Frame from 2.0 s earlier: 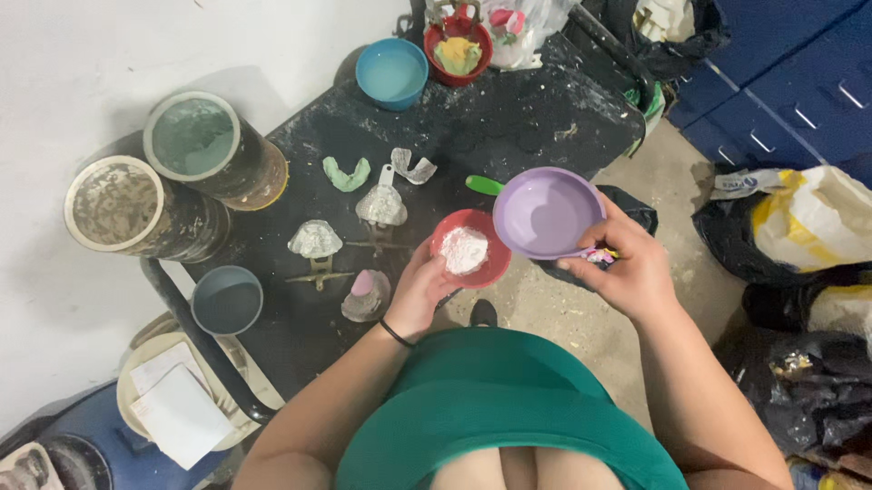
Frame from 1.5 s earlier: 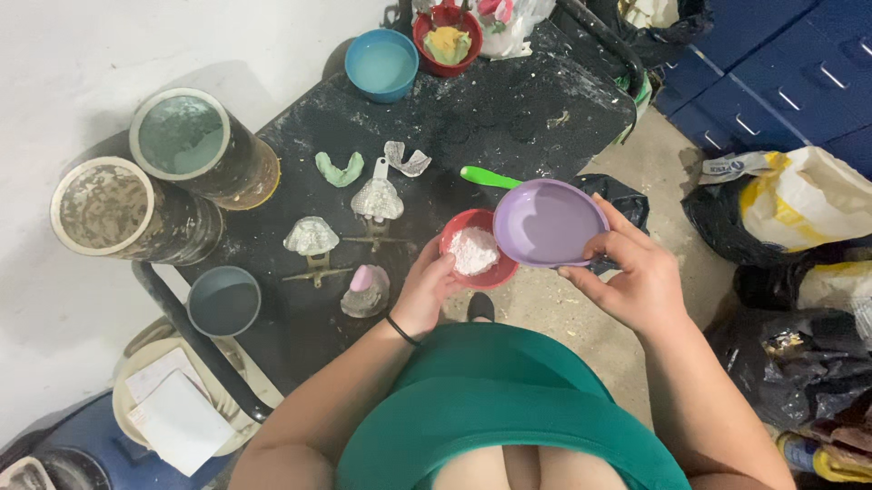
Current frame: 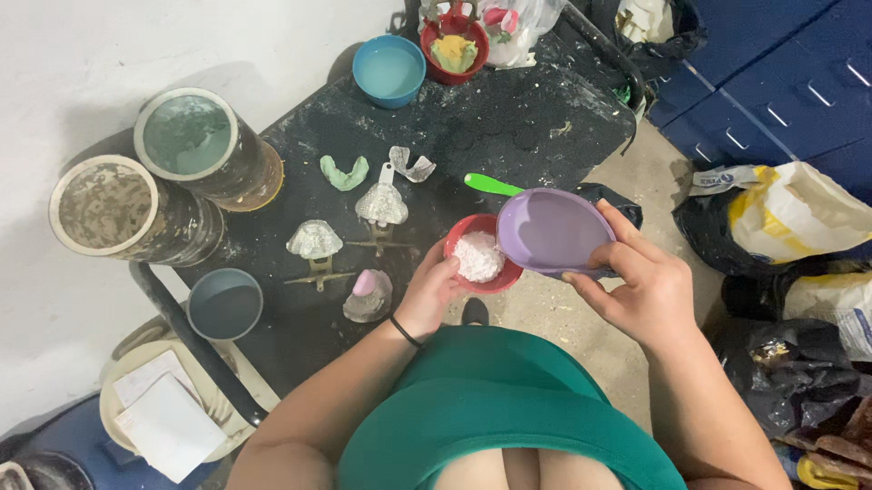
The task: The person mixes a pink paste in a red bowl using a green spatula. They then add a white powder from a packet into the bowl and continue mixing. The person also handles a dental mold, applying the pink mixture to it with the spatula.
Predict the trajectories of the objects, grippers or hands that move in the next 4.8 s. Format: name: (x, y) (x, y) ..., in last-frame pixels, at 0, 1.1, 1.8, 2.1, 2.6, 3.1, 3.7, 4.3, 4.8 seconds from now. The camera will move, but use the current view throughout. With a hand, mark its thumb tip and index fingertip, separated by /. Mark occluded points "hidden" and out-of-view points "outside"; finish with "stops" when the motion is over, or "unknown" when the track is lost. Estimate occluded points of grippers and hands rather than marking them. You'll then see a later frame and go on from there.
red mixing bowl: (481, 255) (457, 267) (440, 272) (437, 261) (460, 244) (480, 243) (478, 244) (482, 250) (475, 247)
purple bowl: (555, 233) (391, 114) (324, 111) stops
green spatula: (499, 186) (499, 186) (499, 186) (499, 186) (512, 186) (495, 253) (496, 240) (484, 237) (496, 252)
left hand: (458, 258)/(459, 236) (433, 270)/(433, 249) (410, 283)/(414, 256) (412, 261)/(416, 239) (435, 242)/(441, 218) (453, 226)/(463, 210) (443, 215)/(471, 212) (453, 218)/(476, 220) (443, 213)/(467, 216)
right hand: (571, 269)/(586, 267) (425, 154)/(432, 140) (379, 144)/(362, 113) (504, 175)/(507, 168) (538, 204)/(533, 190) (531, 246)/(529, 258) (531, 231)/(537, 253) (515, 226)/(520, 244) (528, 244)/(533, 263)

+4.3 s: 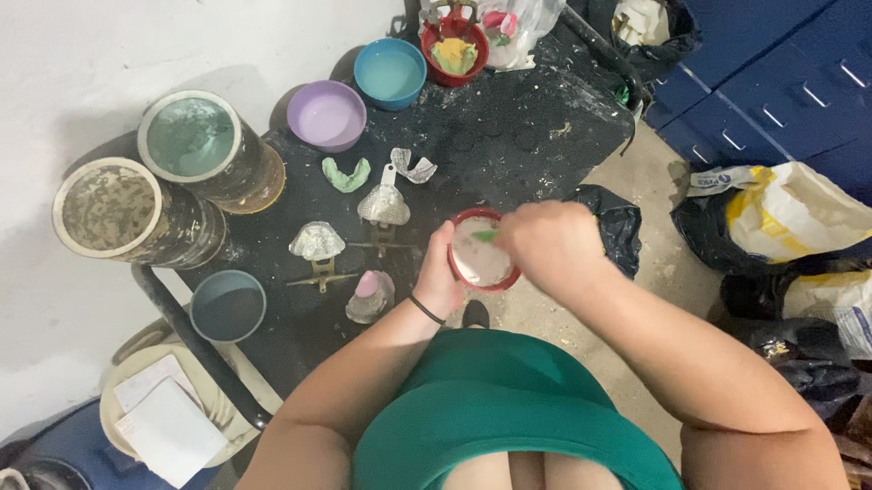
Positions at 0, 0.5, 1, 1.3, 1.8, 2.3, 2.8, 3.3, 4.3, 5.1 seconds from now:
red mixing bowl: (484, 249) (476, 246) (479, 251) (479, 250) (482, 249) (485, 249) (479, 247) (471, 238) (472, 229) (500, 236)
green spatula: (486, 235) (504, 254) (496, 268) (508, 269) (495, 259) (509, 237) (519, 257) (521, 261) (523, 257) (527, 226)
left hand: (454, 217)/(478, 219) (445, 213)/(469, 216) (455, 220)/(474, 223) (444, 219)/(468, 223) (455, 215)/(474, 221) (463, 209)/(480, 220) (457, 209)/(475, 216) (447, 211)/(454, 209) (453, 210)/(455, 188) (486, 213)/(494, 194)
right hand: (517, 224)/(523, 242) (530, 241)/(535, 260) (518, 256)/(519, 275) (544, 254)/(540, 276) (510, 247)/(517, 259) (521, 229)/(535, 240) (529, 244)/(544, 258) (521, 262)/(548, 264) (513, 259)/(538, 268) (520, 212)/(525, 202)

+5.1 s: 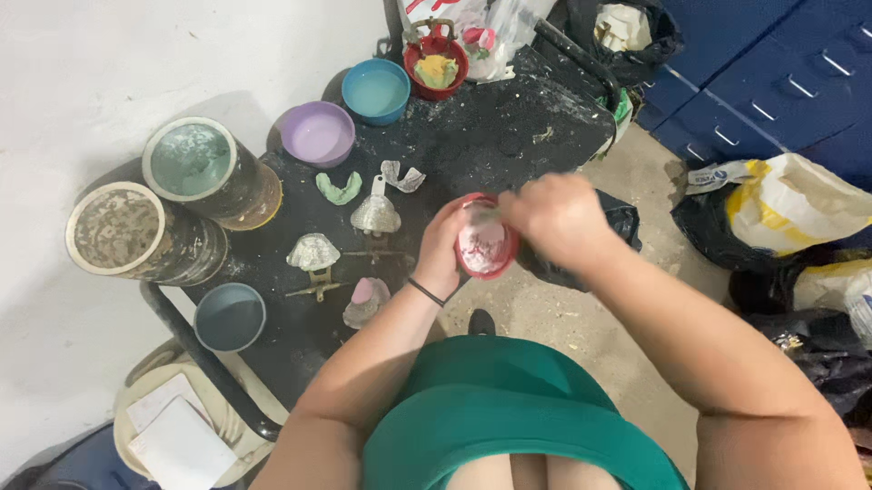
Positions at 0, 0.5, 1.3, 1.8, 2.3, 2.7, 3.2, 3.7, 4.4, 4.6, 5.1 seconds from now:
red mixing bowl: (485, 237) (490, 244) (464, 225) (479, 222) (480, 223) (486, 227) (489, 230) (491, 230) (481, 218) stops
green spatula: (488, 215) (489, 228) (489, 246) (504, 223) (498, 222) (512, 209) (522, 196) (517, 196) (506, 219) (481, 267) (481, 246)
left hand: (469, 216)/(478, 198) (474, 199)/(487, 202) (454, 209)/(438, 195) (453, 201)/(459, 191) (463, 205)/(468, 182) (478, 219)/(476, 181) (493, 219)/(488, 182) (493, 216)/(478, 194) (460, 203)/(452, 190) (473, 211)/(450, 181) (474, 214)/(459, 172)
right hand: (499, 212)/(504, 203) (504, 221)/(497, 214) (497, 272)/(503, 265) (528, 234)/(512, 215) (519, 243)/(507, 214) (524, 225)/(518, 202) (546, 202)/(533, 182) (547, 202)/(534, 183) (527, 246)/(515, 225) (477, 286)/(477, 264) (495, 272)/(481, 243)

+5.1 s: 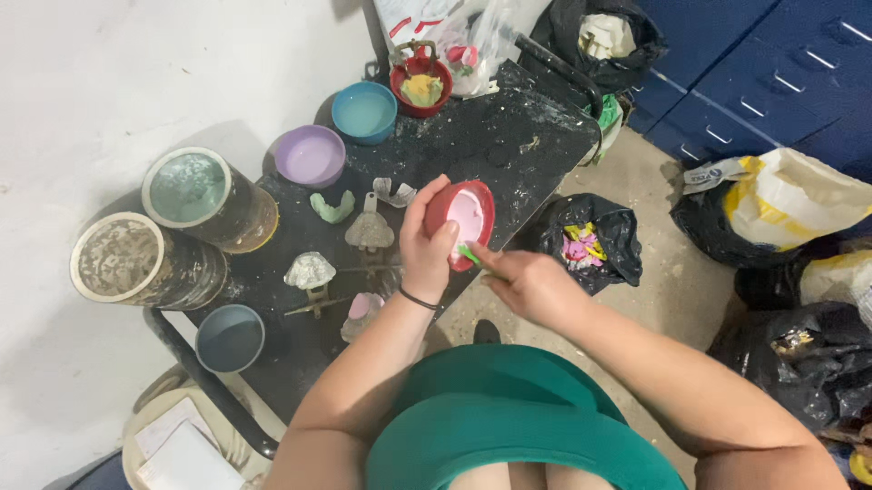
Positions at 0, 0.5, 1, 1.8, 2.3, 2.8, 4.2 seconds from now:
red mixing bowl: (462, 223) (470, 226) (483, 247) (473, 216) (476, 221) (483, 221) (467, 222)
green spatula: (470, 255) (489, 225) (501, 210) (497, 214) (487, 213) (522, 194) (502, 251)
left hand: (459, 223)/(444, 184) (469, 217)/(466, 184) (477, 226)/(475, 208) (451, 200)/(441, 188) (467, 201)/(466, 178) (478, 211)/(481, 180) (458, 216)/(436, 195)
right hand: (485, 279)/(469, 251) (512, 227)/(497, 212) (512, 210)/(494, 202) (531, 232)/(506, 205) (519, 229)/(495, 208) (534, 207)/(526, 189) (507, 263)/(504, 253)

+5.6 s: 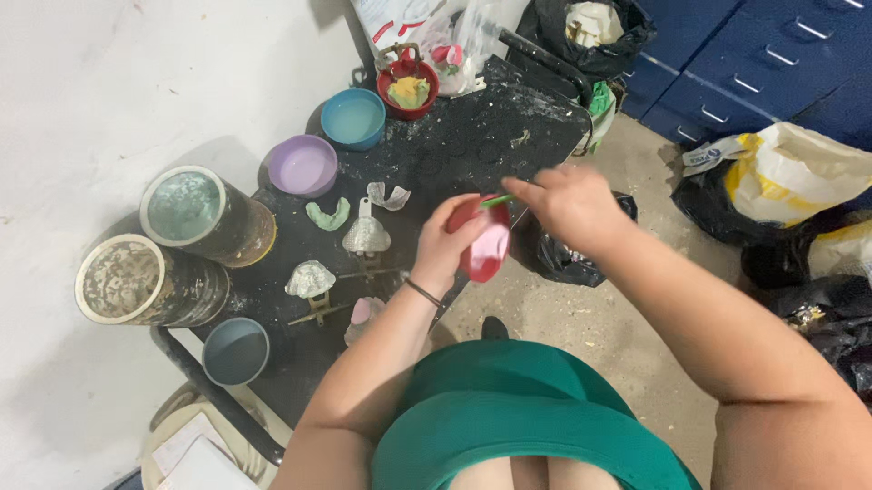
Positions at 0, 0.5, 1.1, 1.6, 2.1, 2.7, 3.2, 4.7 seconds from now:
red mixing bowl: (482, 238) (491, 235) (482, 221) (476, 215) (472, 205) (470, 201) (458, 209) (455, 221)
green spatula: (496, 200) (506, 194) (485, 209) (482, 231) (485, 215) (480, 207) (475, 248) (532, 211)
U-shaped metal dental impression tray: (387, 199) (387, 199) (387, 199) (387, 199) (387, 199) (387, 199) (387, 199) (397, 174)
left hand: (492, 223)/(480, 197) (485, 225)/(470, 205) (459, 206)/(465, 182) (461, 200)/(457, 175) (458, 187)/(457, 166) (461, 183)/(459, 160) (442, 195)/(438, 168) (404, 193)/(371, 139)
right hand: (522, 196)/(515, 188) (533, 194)/(524, 182) (523, 234)/(510, 218) (510, 245)/(496, 232) (514, 228)/(499, 219) (518, 219)/(508, 214) (483, 258)/(474, 252) (540, 222)/(528, 224)

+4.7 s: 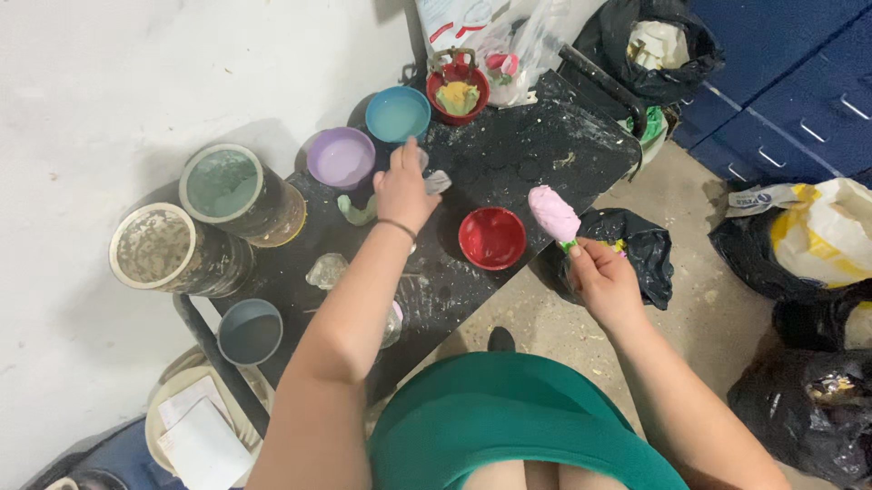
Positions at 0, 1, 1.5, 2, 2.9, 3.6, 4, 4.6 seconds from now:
green spatula: (564, 238) (527, 211) (539, 220) (534, 187) (515, 175) (523, 184) (542, 201) (544, 205)
U-shaped metal dental impression tray: (432, 178) (510, 209) (501, 206) (493, 194) (495, 199) (501, 224) (507, 238) (498, 246)
left hand: (436, 198)/(411, 140) (526, 257)/(498, 175) (519, 248)/(495, 177) (511, 239)/(479, 161) (517, 242)/(491, 168) (518, 263)/(498, 185) (520, 282)/(508, 192) (516, 302)/(505, 203)
right hand: (570, 251)/(557, 251) (557, 232)/(549, 202) (548, 249)/(550, 215) (571, 216)/(558, 184) (567, 200)/(546, 166) (570, 201)/(550, 172) (573, 209)/(557, 184) (575, 216)/(562, 194)

